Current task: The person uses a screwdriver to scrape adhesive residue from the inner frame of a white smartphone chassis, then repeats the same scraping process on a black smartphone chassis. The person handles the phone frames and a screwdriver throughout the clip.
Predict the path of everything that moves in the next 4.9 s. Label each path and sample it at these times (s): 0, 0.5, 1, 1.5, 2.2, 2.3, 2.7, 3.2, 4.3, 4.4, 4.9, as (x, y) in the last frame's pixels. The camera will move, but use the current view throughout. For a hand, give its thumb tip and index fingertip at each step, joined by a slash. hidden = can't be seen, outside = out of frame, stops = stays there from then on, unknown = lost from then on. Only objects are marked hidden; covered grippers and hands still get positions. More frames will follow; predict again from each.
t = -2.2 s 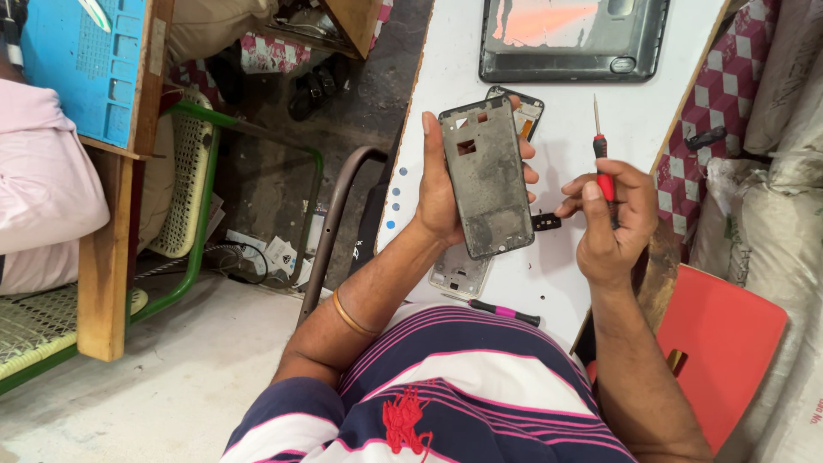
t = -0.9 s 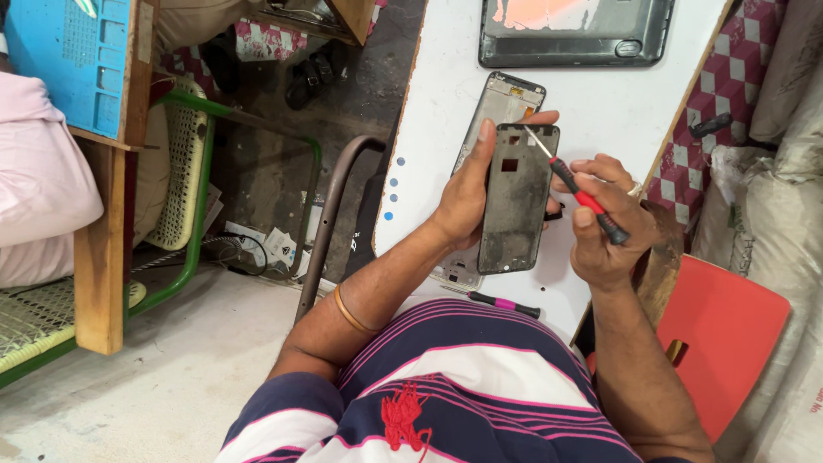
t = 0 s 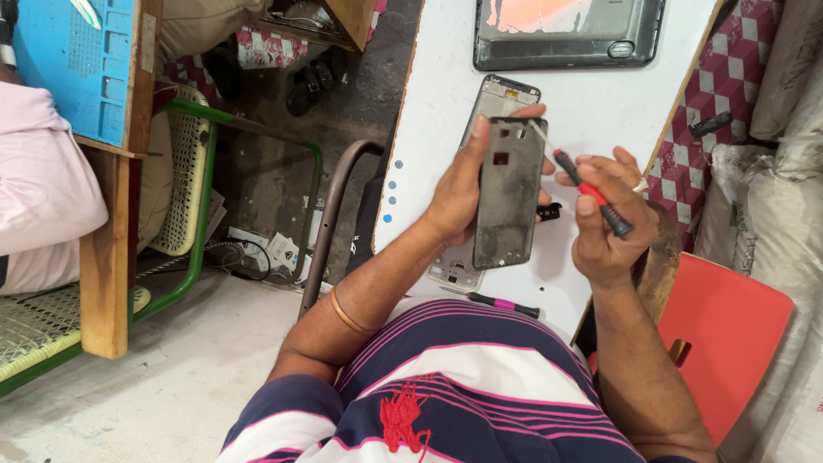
black-edged gray phone chassis: (509, 192) (499, 183) (457, 118) (449, 110) (455, 127) (472, 139) (517, 188) (532, 265) (510, 259) (507, 258) (505, 252)
red and black screwdriver: (583, 181) (572, 184) (539, 208) (540, 218) (572, 178) (543, 204) (600, 184) (545, 179) stops
left hand: (478, 124)/(540, 112) (476, 129)/(525, 96) (393, 72)/(470, 43) (374, 74)/(445, 30) (373, 120)/(455, 55) (391, 141)/(465, 69) (374, 194)/(470, 156) (494, 216)/(530, 223) (481, 201)/(522, 210) (480, 199)/(521, 211) (471, 188)/(520, 199)
right hand: (578, 197)/(580, 172) (563, 200)/(569, 179) (532, 219)/(535, 206) (548, 222)/(537, 210) (568, 194)/(558, 181) (537, 206)/(528, 198) (586, 176)/(572, 177) (563, 183)/(544, 193) (561, 190)/(542, 189) stops

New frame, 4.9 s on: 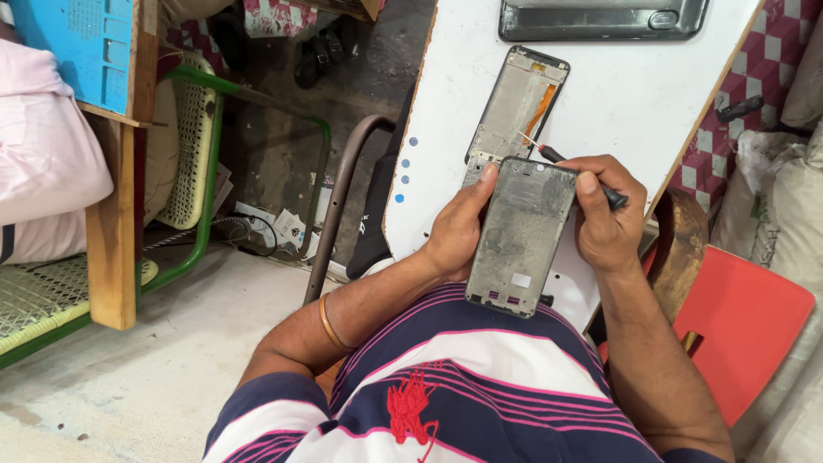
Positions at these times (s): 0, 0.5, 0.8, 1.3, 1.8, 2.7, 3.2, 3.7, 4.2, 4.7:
black-edged gray phone chassis: (519, 237) (519, 233) (510, 235) (509, 225) (511, 226) (485, 185) (489, 184) (487, 176) (481, 167) (546, 127)
red and black screwdriver: (566, 165) (571, 167) (580, 164) (587, 214) (593, 212) (586, 197) (580, 194) (581, 193) (591, 186) (631, 180)
left hand: (487, 168)/(538, 182) (493, 168)/(543, 188) (484, 165)/(553, 183) (490, 163)/(547, 163) (500, 169)/(552, 165) (439, 129)/(502, 105) (443, 131)/(502, 103) (437, 125)/(496, 97) (426, 117)/(473, 82) (456, 123)/(468, 83)
right hand: (586, 177)/(564, 172) (584, 182)/(570, 175) (573, 185)/(568, 165) (595, 223)/(594, 202) (607, 222)/(602, 201) (575, 197)/(579, 179) (572, 194)/(575, 179) (574, 194)/(577, 177) (550, 211)/(569, 187) (604, 179)/(614, 174)

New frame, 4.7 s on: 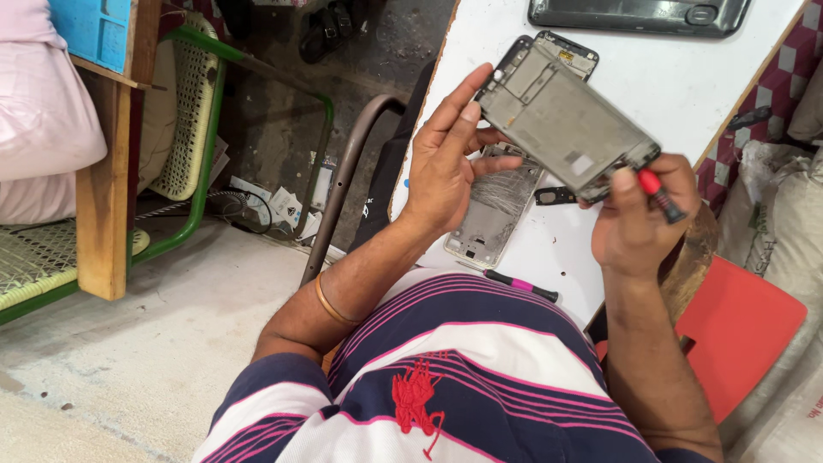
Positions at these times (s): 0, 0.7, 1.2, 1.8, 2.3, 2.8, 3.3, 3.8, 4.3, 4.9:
black-edged gray phone chassis: (566, 120) (578, 116) (578, 116) (571, 136) (561, 136) (555, 127) (547, 128) (545, 126) (539, 121) (514, 141)
red and black screwdriver: (647, 181) (656, 173) (656, 175) (665, 220) (653, 218) (651, 213) (636, 212) (617, 208) (620, 203) (563, 213)
left hand: (474, 109)/(488, 68) (480, 116)/(497, 81) (480, 116)/(497, 81) (481, 110)/(500, 82) (474, 104)/(497, 76) (467, 101)/(491, 69) (462, 98)/(486, 64) (468, 98)/(485, 62) (468, 97)/(476, 57) (482, 107)/(487, 50)
right hand: (619, 179)/(629, 174) (643, 164)/(638, 166) (646, 168)/(639, 168) (648, 210)/(630, 201) (633, 210)/(617, 195) (629, 194)/(615, 193) (610, 200)/(600, 195) (592, 207)/(589, 195) (607, 211)/(593, 190) (524, 224)/(539, 217)

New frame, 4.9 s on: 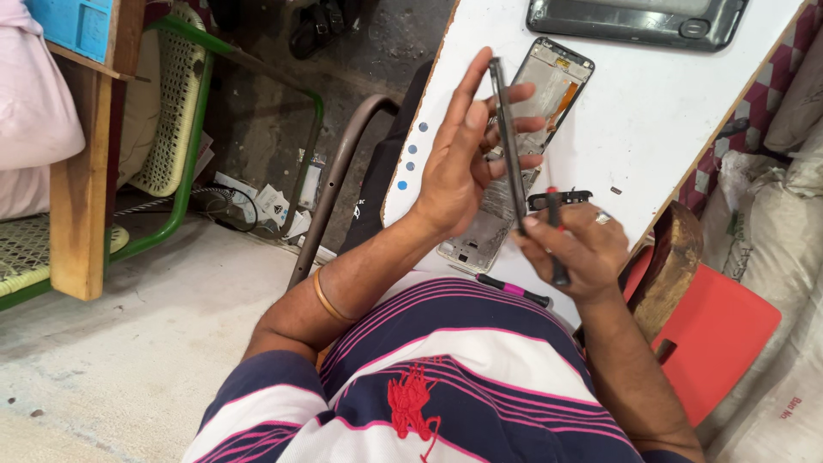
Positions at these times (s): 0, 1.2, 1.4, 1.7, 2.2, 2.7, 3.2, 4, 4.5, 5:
black-edged gray phone chassis: (509, 145) (503, 150) (507, 155) (512, 171) (522, 188) (516, 183) (511, 174) (528, 193) stops
red and black screwdriver: (556, 219) (604, 195) (609, 195) (618, 198) (604, 205) (625, 200) (617, 200) (597, 208) stops
left hand: (479, 111)/(484, 53) (460, 94)/(541, 100) (466, 101)/(544, 101) (478, 114)/(552, 116) (497, 137)/(560, 154) (488, 131)/(555, 134) (476, 123)/(547, 124) (504, 142)/(565, 160) (506, 141)/(567, 163) (513, 147)/(567, 167)
right hand: (517, 228)/(532, 222) (591, 217)/(605, 177) (598, 217)/(622, 173) (608, 216)/(621, 172) (599, 216)/(607, 179) (626, 209)/(625, 173) (616, 198)/(613, 170) (583, 216)/(592, 191) stops

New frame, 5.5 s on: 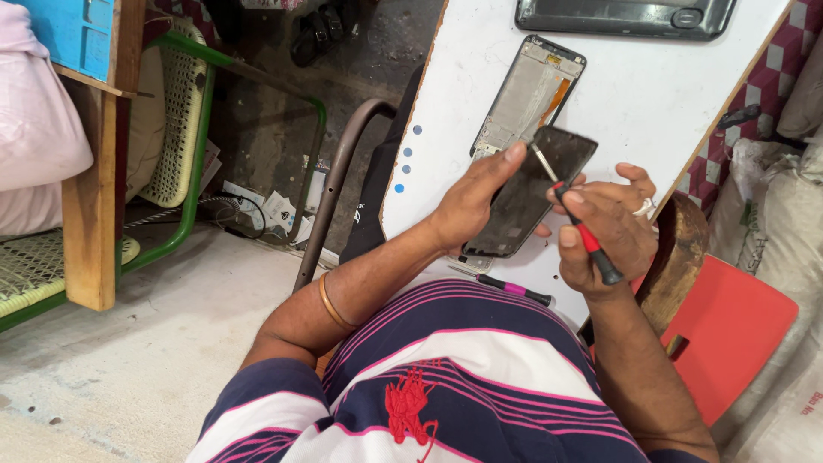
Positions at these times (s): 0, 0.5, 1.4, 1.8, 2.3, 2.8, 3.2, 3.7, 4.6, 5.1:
black-edged gray phone chassis: (531, 192) (512, 100) (472, 107) (476, 122) (515, 176) (517, 177) (522, 182) (520, 181) (557, 206) (552, 202)
red and black screwdriver: (576, 219) (515, 247) (544, 215) (544, 213) (587, 187) (596, 190) (591, 193) (628, 170) (632, 146) (627, 140)
left hand: (515, 142)/(567, 157) (463, 57)/(540, 50) (419, 68)/(491, 46) (429, 74)/(497, 59) (488, 119)/(548, 118) (490, 124)/(552, 122) (497, 130)/(559, 131) (492, 124)/(560, 126) (359, 78)/(454, 20) outside
right hand: (565, 223)/(567, 198) (506, 249)/(502, 231) (536, 211)/(531, 197) (534, 208)/(531, 192) (574, 184)/(583, 160) (581, 186)/(590, 161) (578, 190)/(585, 167) (593, 174)/(604, 156) (611, 134)/(618, 119) (607, 130)/(612, 113)

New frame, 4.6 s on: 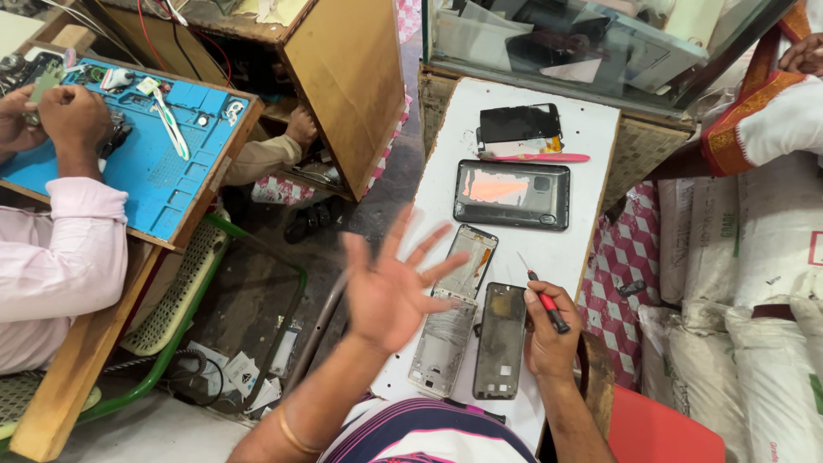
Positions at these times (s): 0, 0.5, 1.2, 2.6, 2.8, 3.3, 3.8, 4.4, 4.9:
black-edged gray phone chassis: (500, 341) (496, 338) (493, 336) (464, 321) (459, 315) (460, 307) (459, 303) (468, 300) (471, 298)
left hand: (361, 242)/(419, 215) (156, 237)/(223, 161) (328, 248)/(384, 217) (431, 280)/(497, 300) (421, 281)/(486, 288) (421, 281)/(484, 281) (429, 281)/(483, 283) (441, 282)/(490, 285) (441, 278)/(494, 285)
right hand: (527, 286)/(529, 277) (524, 284)/(526, 273) (528, 286)/(529, 274) (534, 291)/(518, 277) (534, 297)/(512, 278) (535, 299)/(517, 278) (536, 301)/(523, 278) stops

